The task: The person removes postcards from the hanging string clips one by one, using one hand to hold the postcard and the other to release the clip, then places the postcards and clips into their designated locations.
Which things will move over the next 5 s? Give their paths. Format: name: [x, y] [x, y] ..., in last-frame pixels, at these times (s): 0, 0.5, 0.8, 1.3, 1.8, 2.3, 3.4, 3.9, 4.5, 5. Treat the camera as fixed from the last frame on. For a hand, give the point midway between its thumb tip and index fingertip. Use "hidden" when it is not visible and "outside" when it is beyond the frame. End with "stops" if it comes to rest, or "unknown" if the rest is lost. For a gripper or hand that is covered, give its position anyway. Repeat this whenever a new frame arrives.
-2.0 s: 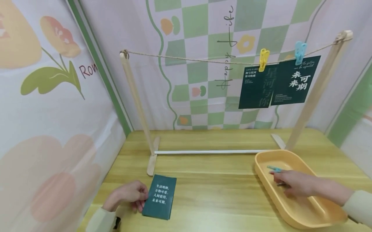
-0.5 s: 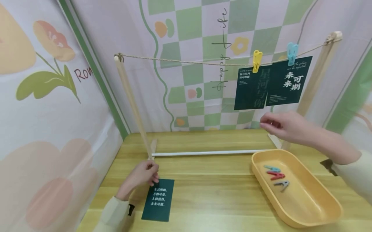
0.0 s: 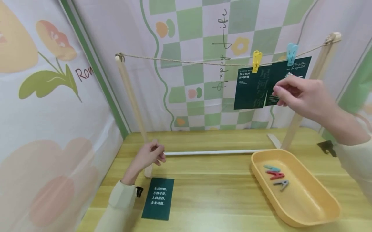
dark green postcard with small white text and faint large characters: [252, 88] [252, 88] [252, 88] [252, 88] [252, 88] [252, 88] [252, 92] [252, 92] [253, 96] [250, 95]
yellow clothespin: [256, 61] [256, 61] [256, 61] [256, 61] [256, 64] [256, 64] [256, 64] [254, 64] [257, 59] [261, 51]
left hand: [173, 150] [183, 137] [192, 131] [207, 124] [215, 121] [219, 119] [243, 104] [244, 107] [244, 110] [242, 112]
right hand: [282, 93] [283, 62] [274, 53] [267, 50] [266, 51] [262, 55] [263, 54] [259, 55] [265, 48] [272, 39]

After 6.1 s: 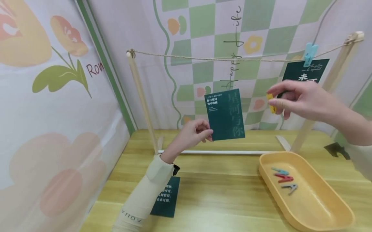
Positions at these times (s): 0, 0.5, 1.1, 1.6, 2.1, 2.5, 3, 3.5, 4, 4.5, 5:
dark green postcard with small white text and faint large characters: [225, 115] [203, 133] [190, 157] [174, 173] [165, 179] [166, 187] [166, 189] [168, 190] [171, 197] stops
yellow clothespin: [271, 103] [277, 132] [278, 162] [287, 177] [290, 184] [296, 187] [297, 190] [299, 192] [301, 195] stops
left hand: [220, 133] [198, 148] [180, 169] [165, 183] [155, 192] [156, 200] [156, 201] [160, 201] [159, 197] [168, 169] [192, 146]
right hand: [277, 101] [280, 137] [279, 166] [289, 181] [292, 188] [298, 193] [300, 196] [297, 192] [295, 169] [295, 137] [305, 107]

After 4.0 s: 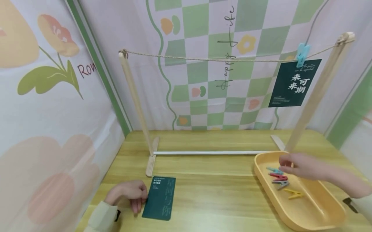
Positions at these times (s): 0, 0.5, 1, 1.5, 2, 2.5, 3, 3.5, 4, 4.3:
left hand: [154, 199] [163, 171] [187, 147] [207, 134] [229, 123] [243, 114] [263, 110] [278, 102] stops
right hand: [289, 169] [289, 138] [298, 107] [303, 85] [311, 57] [319, 33] [314, 35] [308, 43] [310, 48] [312, 47]

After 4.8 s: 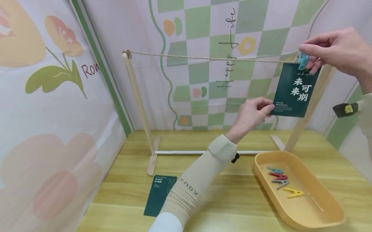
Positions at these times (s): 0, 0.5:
right hand: [311, 51] [316, 41]

